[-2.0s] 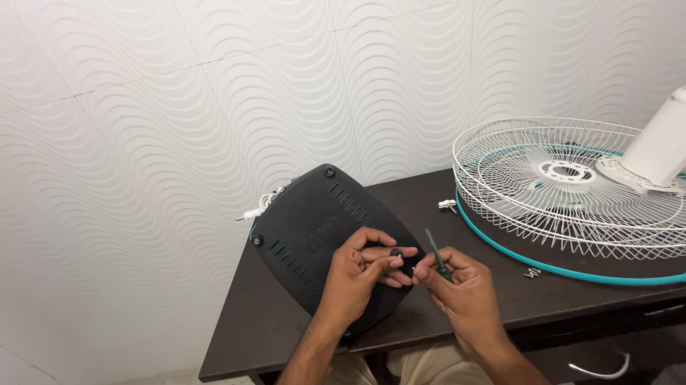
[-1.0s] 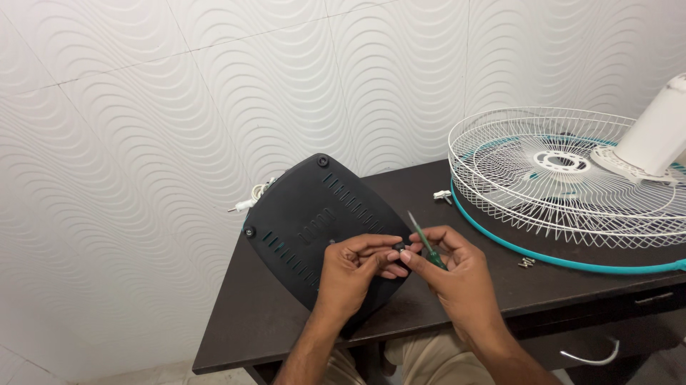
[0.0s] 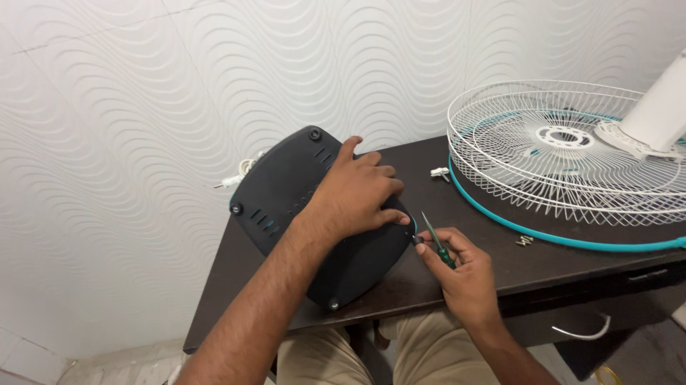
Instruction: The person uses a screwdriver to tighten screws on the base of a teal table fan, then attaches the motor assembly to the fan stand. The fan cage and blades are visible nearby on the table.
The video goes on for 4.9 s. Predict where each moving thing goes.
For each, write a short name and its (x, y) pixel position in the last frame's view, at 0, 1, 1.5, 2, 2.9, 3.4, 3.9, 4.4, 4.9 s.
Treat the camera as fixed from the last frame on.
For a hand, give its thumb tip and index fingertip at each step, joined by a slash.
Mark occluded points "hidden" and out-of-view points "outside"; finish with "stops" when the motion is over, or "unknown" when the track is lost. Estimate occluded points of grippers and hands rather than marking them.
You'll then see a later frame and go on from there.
green screwdriver: (438, 243) (434, 233) (436, 228) (430, 231) (458, 255) (445, 273) (430, 262) (423, 257) (430, 260)
black rubber foot: (417, 241) (414, 234) (417, 229) (405, 246) stops
left hand: (405, 227)/(390, 199) (409, 225)/(393, 200) (409, 227)/(395, 201) (395, 252)/(398, 208) (398, 256)/(396, 217) stops
right hand: (421, 248)/(421, 239) (415, 242)/(417, 235) (414, 238)/(413, 225) (408, 246)/(409, 231) (457, 269)/(453, 241) (439, 284)/(431, 258) (436, 281)/(428, 255) (440, 287)/(431, 259) (430, 272)/(433, 253)

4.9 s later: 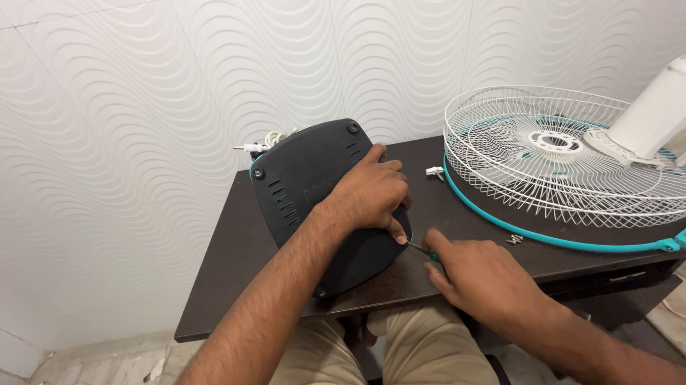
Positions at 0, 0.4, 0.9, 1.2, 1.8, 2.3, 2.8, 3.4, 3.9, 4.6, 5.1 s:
green screwdriver: (431, 255) (420, 246) (424, 248) (420, 248) (419, 248) (419, 247) (448, 254) (444, 261) (435, 257) (433, 257) (418, 245)
left hand: (399, 250)/(397, 212) (400, 249)/(398, 213) (399, 250)/(397, 213) (399, 250)/(397, 212) (400, 249)/(399, 212) (402, 249)/(399, 213) (403, 248)/(400, 214) (401, 245)/(403, 212) (403, 241)/(400, 214) (411, 234)/(401, 217) (410, 232)/(398, 217)
right hand: (431, 266)/(433, 248) (429, 263)/(434, 256) (438, 266)/(426, 243) (441, 279)/(425, 242) (425, 252)/(435, 254) (435, 268)/(428, 252) (444, 265)/(450, 250) (439, 268)/(430, 248) (438, 267)/(429, 248) (437, 267)/(427, 247) (422, 252)/(431, 257)

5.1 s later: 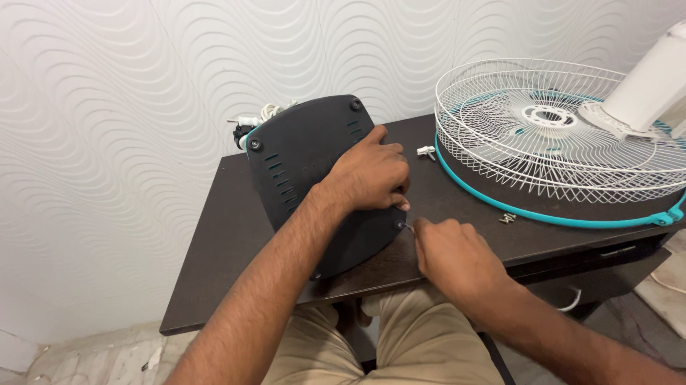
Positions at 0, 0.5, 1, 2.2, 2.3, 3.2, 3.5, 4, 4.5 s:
green screwdriver: (413, 228) (438, 233) (434, 239) (431, 240) (428, 237) (447, 233) (450, 239) (442, 254) (438, 250)
left hand: (404, 216)/(392, 201) (404, 215)/(394, 200) (404, 215)/(393, 199) (404, 215)/(394, 202) (404, 216)/(394, 202) (401, 225)/(404, 202) (394, 237)/(403, 228) stops
right hand: (417, 235)/(426, 240) (423, 233)/(434, 226) (425, 243)/(427, 231) (424, 247)/(423, 232) (425, 243)/(418, 229) (436, 239)/(430, 222) (444, 245)/(445, 223) (434, 260)/(431, 246) (432, 257)/(427, 241)

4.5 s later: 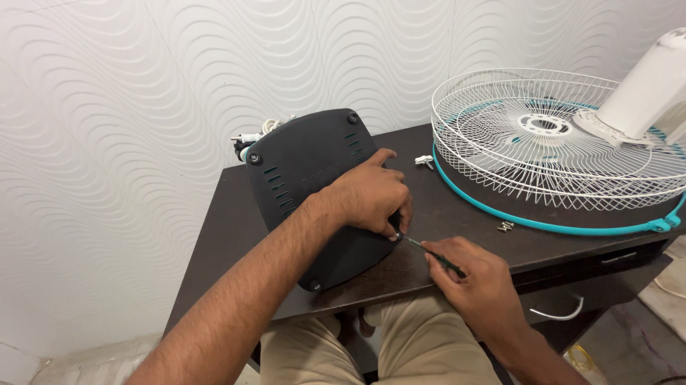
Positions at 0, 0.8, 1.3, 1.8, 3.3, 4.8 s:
green screwdriver: (435, 256) (414, 243) (425, 246) (416, 239) stops
right hand: (429, 263)/(424, 247) (421, 246)/(418, 241) (421, 256)/(425, 235) (416, 236)/(427, 246) stops

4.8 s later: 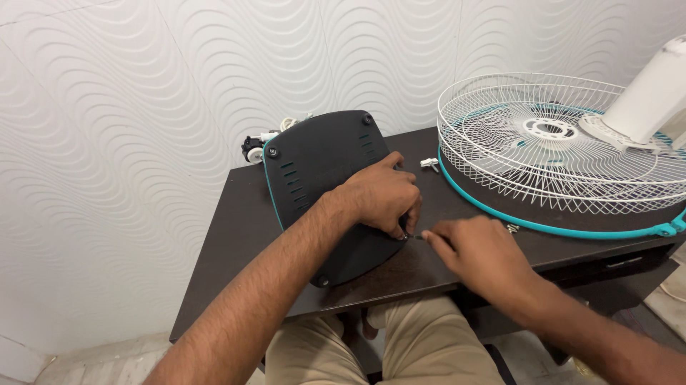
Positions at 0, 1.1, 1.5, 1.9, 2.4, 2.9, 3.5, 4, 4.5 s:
black and teal fan base: (338, 198) (322, 207) (323, 201) (325, 203) (335, 199) (333, 197) (332, 194) stops
green screwdriver: (422, 237) (461, 216) (418, 193) (415, 203) (423, 198) (422, 199) (415, 206) (430, 219) (381, 291)
black rubber foot: (406, 235) (397, 224) stops
small silver screw: (407, 236) (398, 224) stops
left hand: (398, 240)/(404, 232) (390, 200)/(403, 199) (276, 197)/(273, 193) (305, 279)/(289, 249) (316, 268)/(299, 253) (336, 293)/(303, 251) (336, 284)/(287, 237) (343, 292)/(291, 239) (331, 269)/(299, 237)
right hand: (427, 237)/(435, 238) (437, 221)/(454, 237) (386, 215)/(418, 218) (388, 219)/(418, 228) (398, 217)/(419, 223) (391, 217)/(404, 218) (388, 244)/(406, 225) (401, 240)/(430, 242) (391, 306)/(379, 286)

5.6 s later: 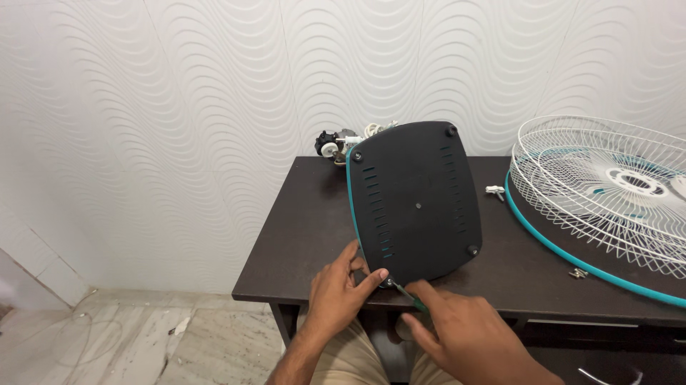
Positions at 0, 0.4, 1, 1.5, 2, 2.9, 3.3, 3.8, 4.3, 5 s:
green screwdriver: (414, 299) (410, 294) (406, 289) (402, 286) (401, 291) (397, 286) (397, 282) (398, 288) (397, 288) (468, 239)
left hand: (388, 273)/(369, 238) (386, 273)/(369, 238) (386, 273)/(368, 239) (386, 273)/(369, 241) (385, 288)/(362, 234) (385, 287)/(364, 239) (387, 286)/(368, 245) (387, 288)/(366, 244) stops
right hand: (406, 321)/(413, 292) (415, 307)/(422, 305) (441, 315)/(410, 281) (407, 294)/(407, 285) (435, 322)/(412, 289) (433, 313)/(401, 279) (402, 284)/(400, 281) (429, 312)/(406, 287) (423, 316)/(403, 284) (458, 251)/(462, 232)

